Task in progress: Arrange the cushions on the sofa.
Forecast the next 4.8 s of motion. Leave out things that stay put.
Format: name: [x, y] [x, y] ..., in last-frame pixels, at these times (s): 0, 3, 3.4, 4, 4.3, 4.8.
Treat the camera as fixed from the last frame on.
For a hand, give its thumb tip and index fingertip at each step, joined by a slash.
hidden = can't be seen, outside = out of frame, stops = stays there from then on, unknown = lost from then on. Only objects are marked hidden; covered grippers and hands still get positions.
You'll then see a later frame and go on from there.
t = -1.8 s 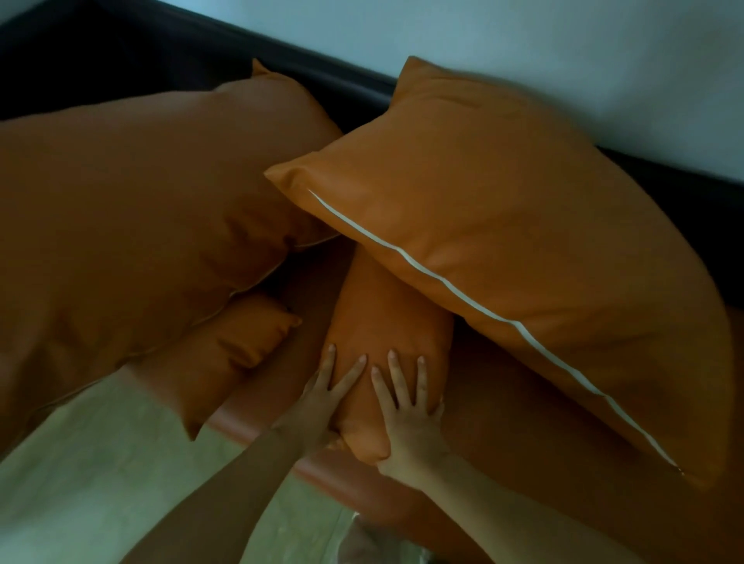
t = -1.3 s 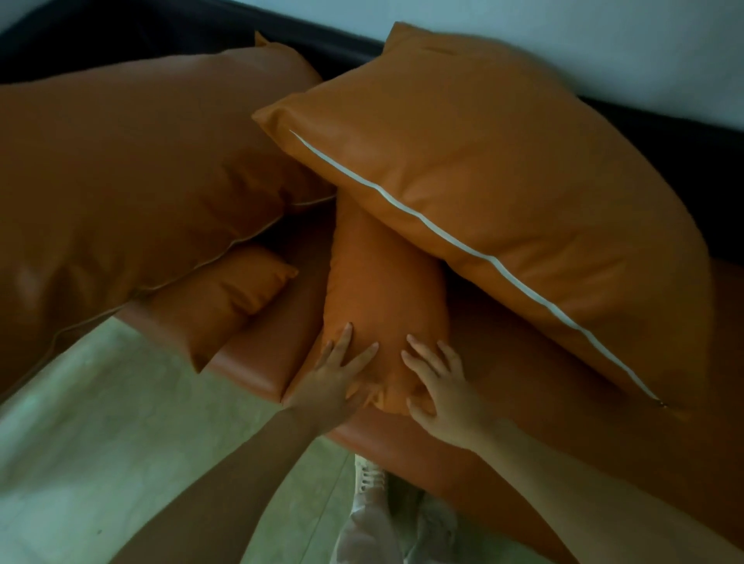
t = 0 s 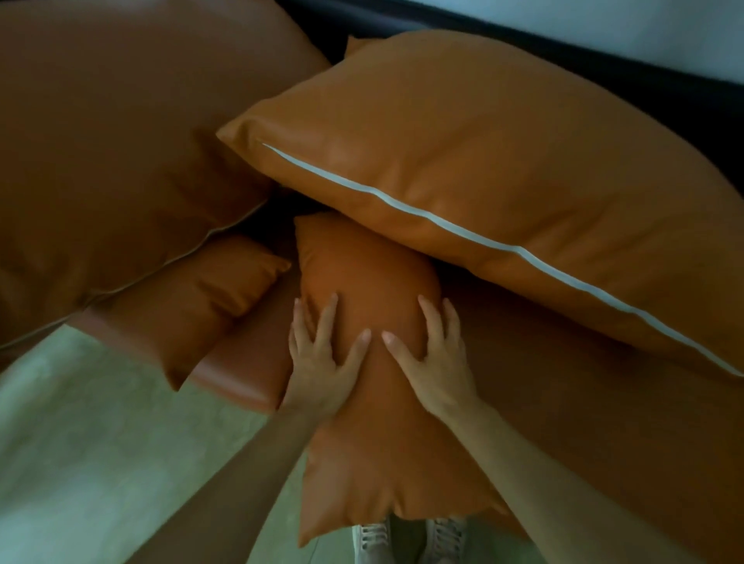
small orange cushion: [384, 378] hidden outside outside outside outside

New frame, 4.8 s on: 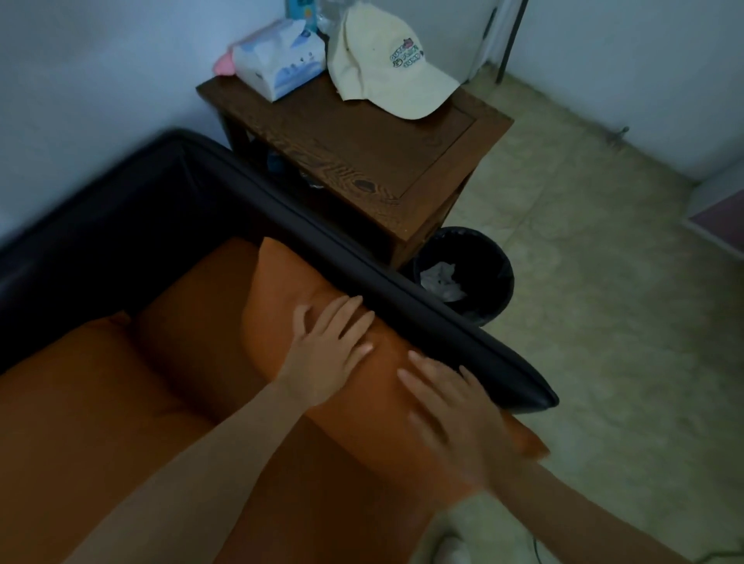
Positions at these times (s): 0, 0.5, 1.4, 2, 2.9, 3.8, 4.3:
small orange cushion: [378, 372] [379, 371] [378, 387] [378, 385] [350, 399] [350, 399] hidden
left hand: [368, 348]/[366, 326] [351, 427]/[365, 351] [365, 422]/[372, 360] [354, 448]/[376, 358] outside unknown
right hand: [410, 412]/[403, 367] [394, 452]/[386, 385] [411, 432]/[395, 391] [402, 502]/[381, 402] outside/[301, 559] unknown

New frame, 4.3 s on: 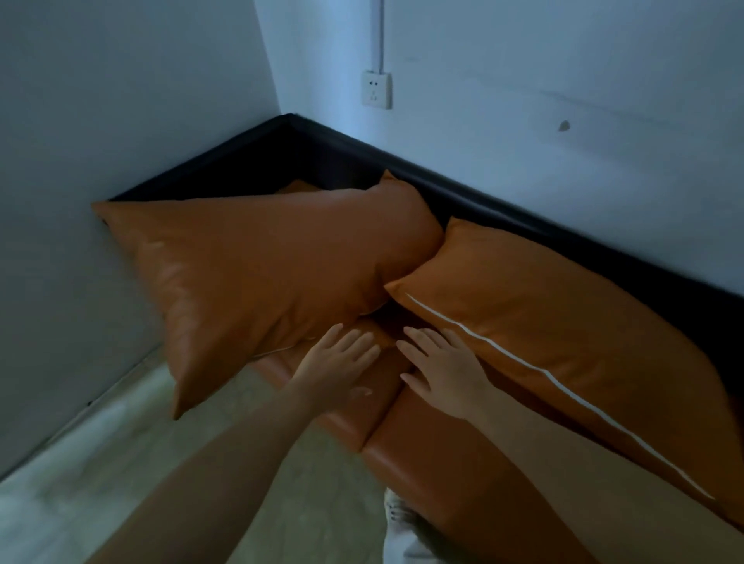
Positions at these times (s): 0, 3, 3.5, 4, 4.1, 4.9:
small orange cushion: [331, 347] hidden [402, 406] [393, 409] [395, 413] [415, 416]

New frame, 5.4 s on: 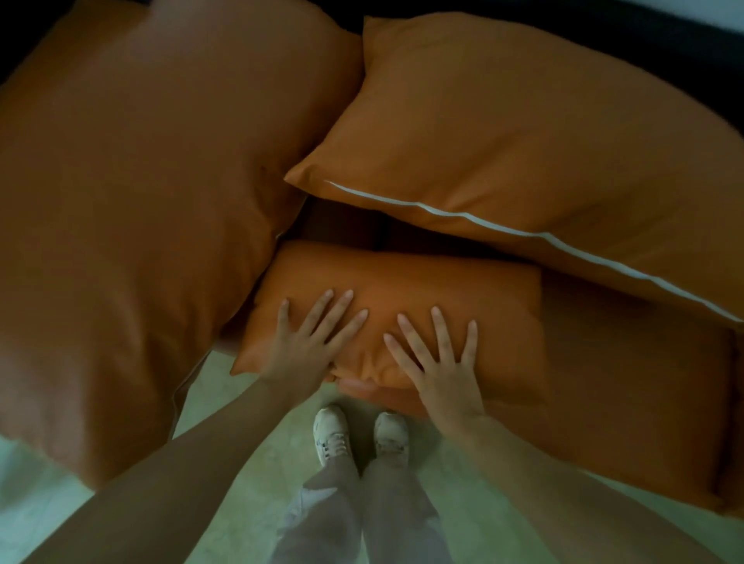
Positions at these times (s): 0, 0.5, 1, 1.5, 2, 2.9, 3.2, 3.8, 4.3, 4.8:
small orange cushion: [393, 323] [399, 302] [417, 303] [429, 290] [439, 201] outside outside outside outside outside
left hand: [329, 377]/[358, 307] [327, 354]/[365, 282] [356, 334]/[375, 250] [369, 309]/[387, 235] [324, 222]/[328, 75] outside outside outside outside outside
right hand: [419, 403]/[392, 334] [435, 340]/[402, 287] [432, 366]/[438, 263] [456, 324]/[446, 255] [466, 226]/[432, 83] outside outside outside outside outside

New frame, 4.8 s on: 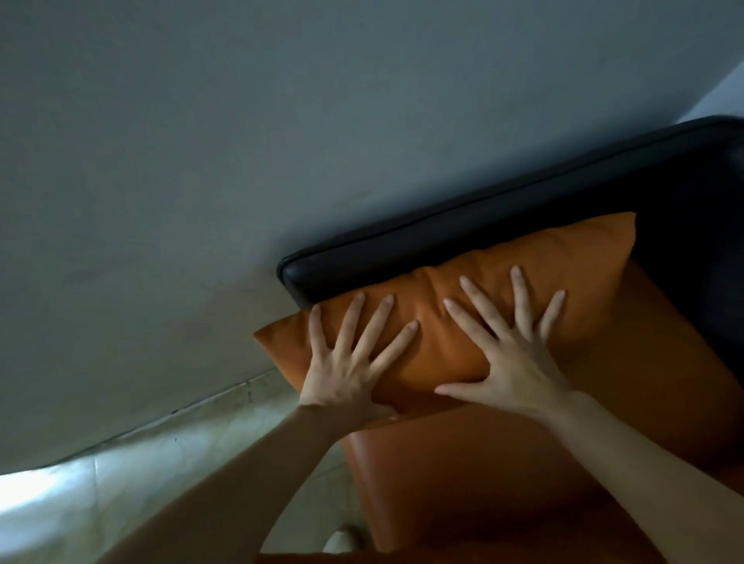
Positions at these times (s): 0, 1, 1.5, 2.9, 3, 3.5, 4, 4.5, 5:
small orange cushion: [453, 326] [451, 326] [453, 324] [443, 304] [442, 306] [430, 304] [420, 296] [402, 281] [402, 281]
large orange leather cushion: [604, 541] [604, 541] [604, 541] [604, 541] [604, 541] [604, 541] [604, 541] [604, 541] outside
left hand: [397, 415]/[408, 315] [422, 406]/[424, 318] [414, 404]/[414, 319] [408, 421]/[404, 340] [405, 421]/[401, 342] [396, 396]/[348, 335] [395, 409]/[350, 338] [499, 547]/[442, 454] outside
right hand: [440, 383]/[446, 299] [461, 356]/[462, 299] [458, 420]/[465, 318] [446, 359]/[453, 313] [455, 356]/[474, 306] [478, 355]/[533, 300] [501, 364]/[531, 312] [573, 514]/[549, 447] outside

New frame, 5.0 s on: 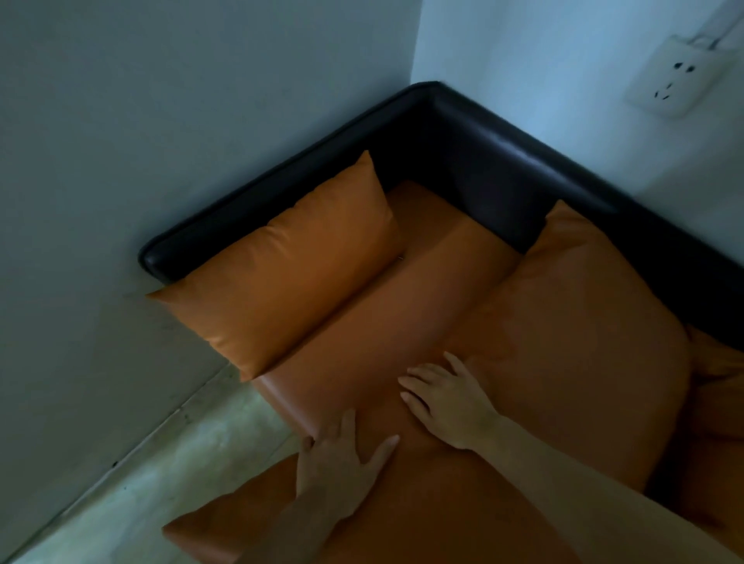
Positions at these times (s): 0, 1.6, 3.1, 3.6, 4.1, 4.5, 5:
large orange leather cushion: [500, 436] hidden [620, 234] [570, 257] [536, 273] [534, 256] [533, 248]

